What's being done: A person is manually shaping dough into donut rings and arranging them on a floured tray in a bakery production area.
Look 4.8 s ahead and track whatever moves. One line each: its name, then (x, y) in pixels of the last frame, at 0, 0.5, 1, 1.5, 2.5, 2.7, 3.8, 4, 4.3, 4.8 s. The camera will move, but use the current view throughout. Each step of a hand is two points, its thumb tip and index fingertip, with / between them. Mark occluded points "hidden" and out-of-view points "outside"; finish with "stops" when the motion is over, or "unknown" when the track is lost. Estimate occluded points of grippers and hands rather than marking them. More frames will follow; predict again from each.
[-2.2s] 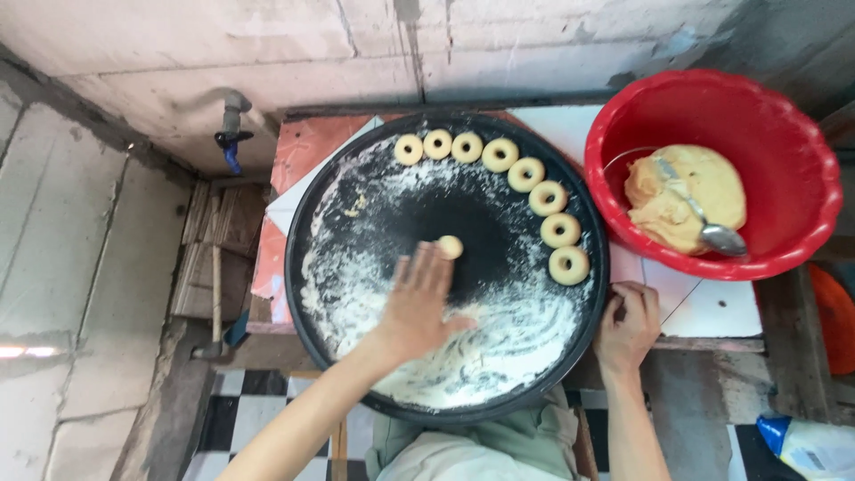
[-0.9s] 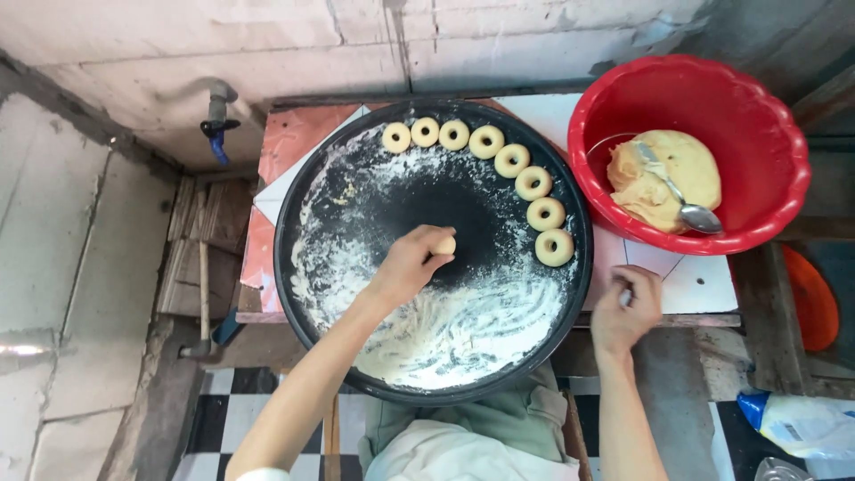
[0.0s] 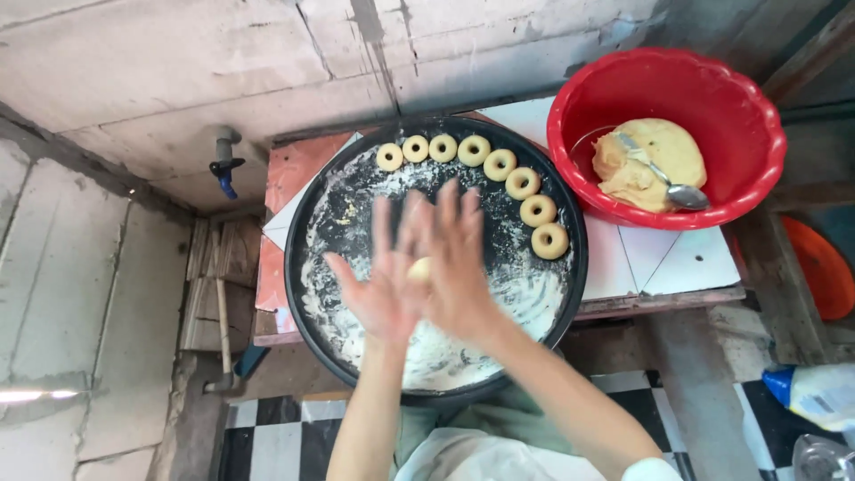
small pale yellow dough ball: (421, 270) (424, 276) (426, 282) (412, 289) hidden hidden hidden (437, 302) (434, 302) (430, 303)
left hand: (326, 259)/(387, 202) (334, 246)/(394, 192) (328, 261)/(394, 205) (331, 260)/(391, 206) (374, 287)/(406, 234) (366, 270)/(408, 219) (349, 292)/(412, 233) (352, 292)/(420, 240) (423, 294)/(454, 261) (422, 312)/(439, 296)
right hand: (393, 281)/(409, 215) (364, 318)/(365, 244) (383, 280)/(388, 214) (374, 316)/(368, 252) (417, 298)/(407, 225) (366, 358)/(349, 294) (361, 364)/(349, 292) (396, 308)/(418, 235) (396, 303)/(406, 237) (392, 303)/(420, 230)

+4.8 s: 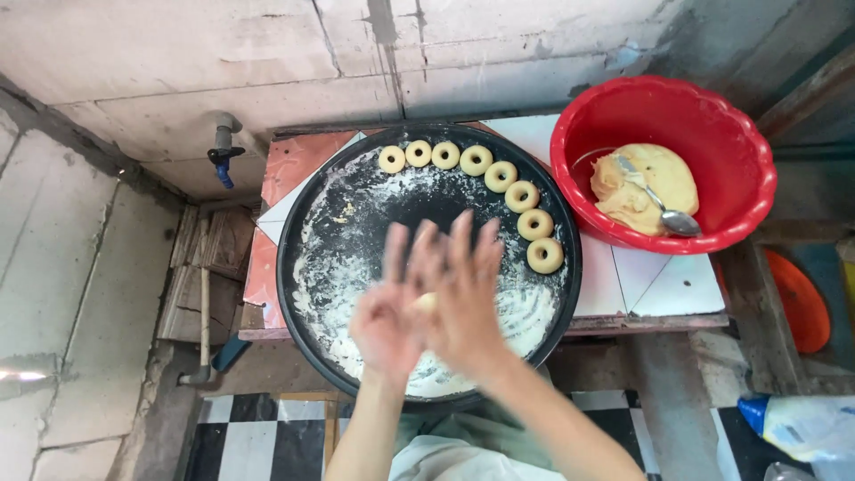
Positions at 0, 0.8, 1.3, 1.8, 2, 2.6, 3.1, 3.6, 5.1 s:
small pale yellow dough ball: (427, 305) (409, 317) (420, 318) (430, 318) (424, 318) (405, 319) (415, 317) (427, 315) hidden
left hand: (417, 313)/(436, 298) (331, 285)/(393, 221) (439, 270)/(427, 256) (358, 274)/(431, 234) (346, 267)/(418, 221) (347, 264)/(403, 223) (344, 270)/(395, 226) (366, 286)/(431, 244) (362, 292)/(416, 256)
right hand: (391, 301)/(425, 230) (380, 339)/(378, 295) (369, 326)/(396, 247) (387, 323)/(407, 249) (353, 355)/(354, 287) (371, 347)/(356, 300) (359, 356)/(348, 296) (379, 311)/(392, 246) (371, 313)/(378, 240)

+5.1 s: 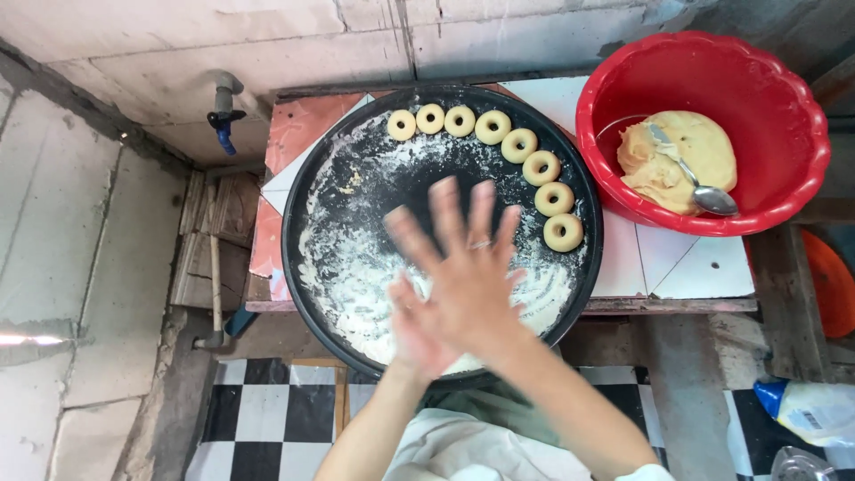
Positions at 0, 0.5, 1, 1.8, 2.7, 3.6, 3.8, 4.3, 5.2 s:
small pale yellow dough ball: hidden (419, 296) hidden hidden hidden (414, 303) (413, 304) (411, 308) (413, 313)
left hand: (371, 270)/(428, 232) (336, 256)/(404, 204) (360, 245)/(415, 197) (374, 290)/(416, 219) (349, 308)/(384, 243) (318, 271)/(385, 204) (361, 279)/(434, 236) (324, 266)/(399, 208) (328, 269)/(389, 200)
right hand: (380, 293)/(387, 216) (377, 300)/(402, 221) (370, 332)/(357, 271) (365, 347)/(343, 284) (384, 313)/(397, 226) (387, 324)/(376, 256) (360, 320)/(374, 235) (366, 337)/(381, 249) (362, 366)/(372, 274)

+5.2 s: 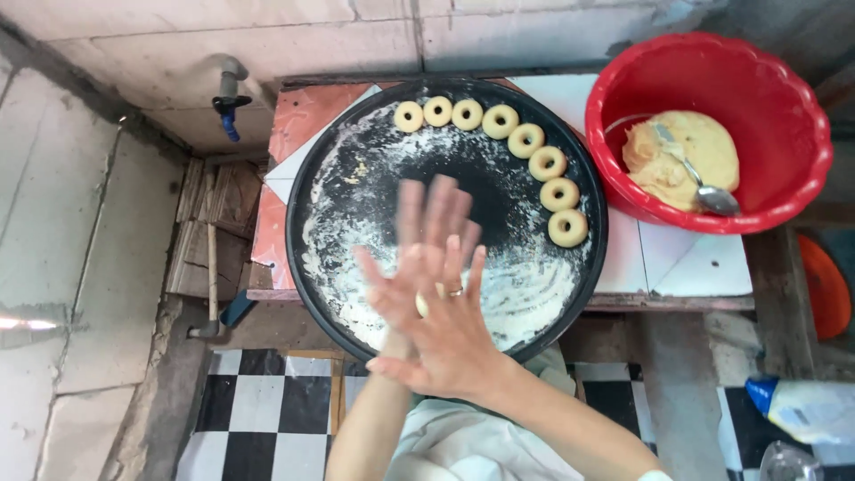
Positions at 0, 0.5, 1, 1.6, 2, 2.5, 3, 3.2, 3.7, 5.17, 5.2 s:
small pale yellow dough ball: (427, 301) (444, 294) (462, 287) (451, 290) (445, 292) (451, 304) (441, 307) (436, 304) (431, 269) (435, 289) (436, 292)
left hand: (343, 254)/(405, 188) (397, 252)/(462, 208) (403, 261)/(472, 217) (391, 291)/(413, 230) (401, 240)/(458, 209) (413, 252)/(471, 218) (407, 261)/(460, 223) (388, 258)/(438, 215) (369, 238)/(421, 200) (373, 232)/(429, 192) (377, 235)/(432, 195)
right hand: (377, 351)/(389, 260) (403, 316)/(428, 232) (417, 273)/(440, 203) (413, 252)/(447, 169) (498, 240)/(512, 162) (440, 243)/(450, 182) (420, 246)/(434, 184) (424, 243)/(428, 188) (428, 288)/(424, 264) (431, 302)/(441, 272) (435, 300)/(445, 271)

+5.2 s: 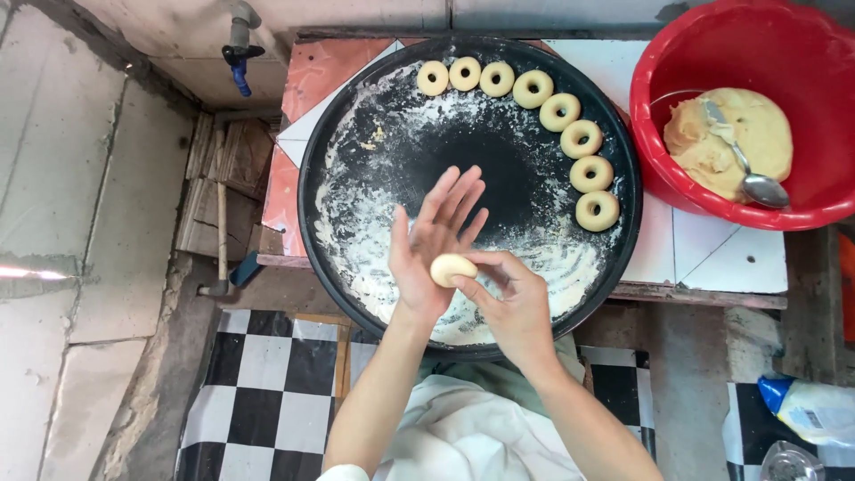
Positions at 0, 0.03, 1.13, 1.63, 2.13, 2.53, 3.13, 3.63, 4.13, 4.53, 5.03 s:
small pale yellow dough ball: (453, 270) (454, 273) (467, 280) (463, 280) (460, 273) (463, 277) (463, 276) (462, 278) (462, 274) stops
left hand: (393, 207)/(455, 166) (397, 210)/(459, 170) (509, 283)/(491, 260) (504, 289)/(491, 254) (506, 273)/(480, 250) (510, 281)/(489, 256) (503, 283)/(490, 255) (505, 288)/(484, 260) (498, 288)/(487, 256) (498, 285)/(485, 255) (502, 282)/(481, 252)
right hand: (448, 284)/(461, 253) (453, 282)/(464, 252) (455, 283)/(468, 243) (457, 288)/(465, 235) (466, 271)/(467, 238) (453, 288)/(458, 237) (449, 289)/(453, 233) (462, 287)/(461, 236) (453, 288)/(458, 236) (449, 272)/(453, 234) (463, 271)/(459, 238)

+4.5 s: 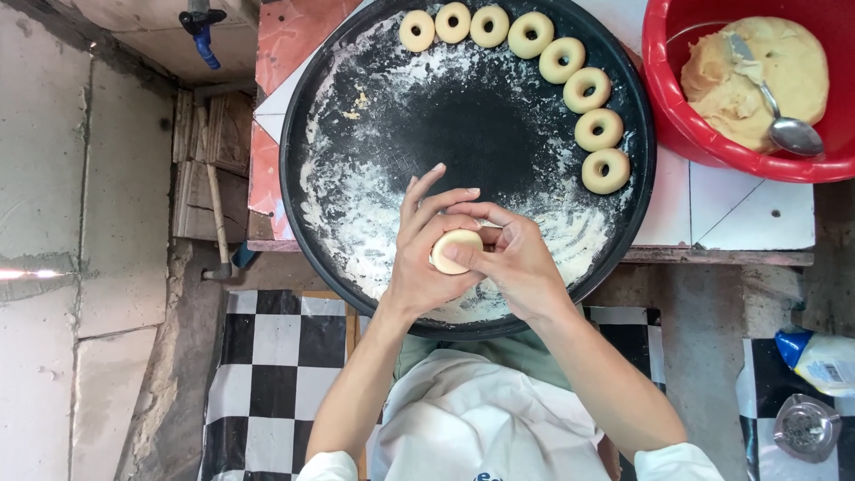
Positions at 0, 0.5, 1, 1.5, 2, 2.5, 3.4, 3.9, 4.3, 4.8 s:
small pale yellow dough ball: (457, 251) (453, 252) (459, 255) (456, 259) (460, 266) (459, 264) (372, 258) (363, 259) (368, 261) (380, 263)
left hand: (498, 263)/(482, 232) (501, 260)/(477, 230) (504, 262)/(481, 237) (498, 265)/(482, 236) (504, 293)/(492, 246) (498, 277)/(488, 251) (309, 233)/(350, 193) (312, 232)/(341, 202) (320, 234)/(346, 205) (328, 235)/(357, 203)
right hand: (443, 252)/(447, 209) (458, 250)/(454, 212) (445, 271)/(450, 215) (453, 246)/(450, 214) (458, 275)/(457, 214) (451, 270)/(454, 221) (489, 247)/(482, 234) (464, 276)/(460, 259) (449, 290)/(453, 278) (451, 272)/(453, 273)

